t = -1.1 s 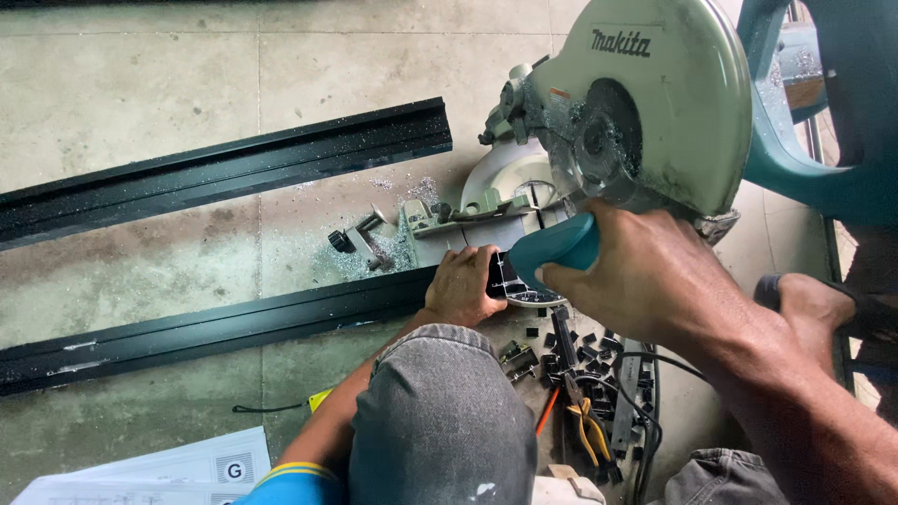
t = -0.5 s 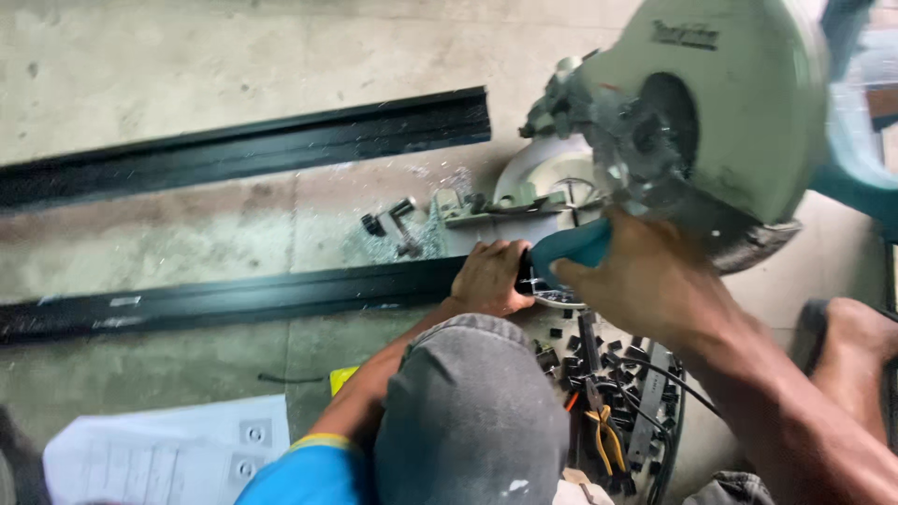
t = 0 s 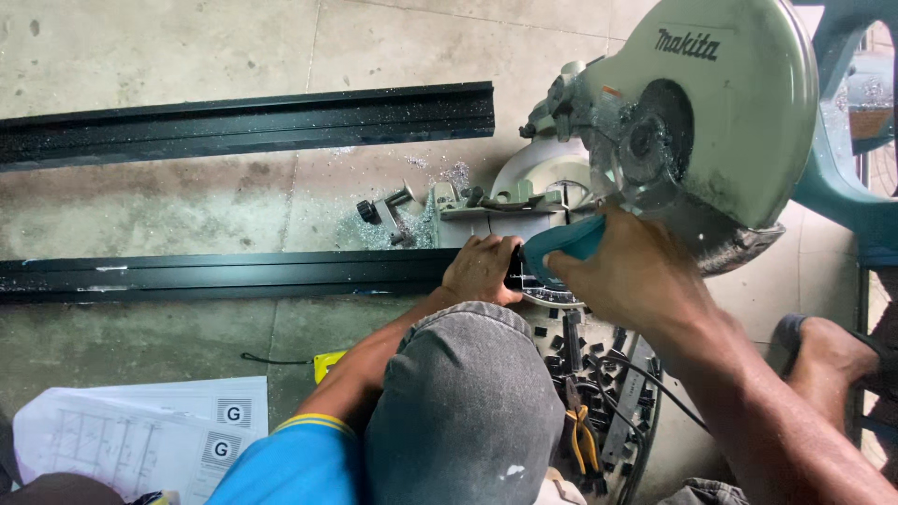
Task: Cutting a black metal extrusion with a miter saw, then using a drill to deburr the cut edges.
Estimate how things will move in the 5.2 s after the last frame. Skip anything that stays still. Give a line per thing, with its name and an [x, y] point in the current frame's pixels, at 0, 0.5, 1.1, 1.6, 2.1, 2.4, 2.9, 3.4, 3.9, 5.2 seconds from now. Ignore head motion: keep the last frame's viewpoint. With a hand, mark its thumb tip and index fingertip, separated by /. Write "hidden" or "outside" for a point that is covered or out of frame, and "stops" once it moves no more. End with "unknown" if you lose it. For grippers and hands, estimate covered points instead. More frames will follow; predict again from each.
Makita miter saw head with teal handle: [681, 137] [686, 135] [691, 134] [704, 138] [711, 134] [707, 137] [716, 127] [715, 130] [714, 134] [699, 142]
right hand: [553, 261]/[594, 242] [554, 261]/[597, 251] [558, 261]/[598, 235] [559, 268]/[605, 223] [554, 278]/[586, 229] [563, 273]/[593, 230] [599, 294]/[619, 266] [598, 300]/[616, 284] [602, 304]/[621, 288] [562, 306]/[594, 258]

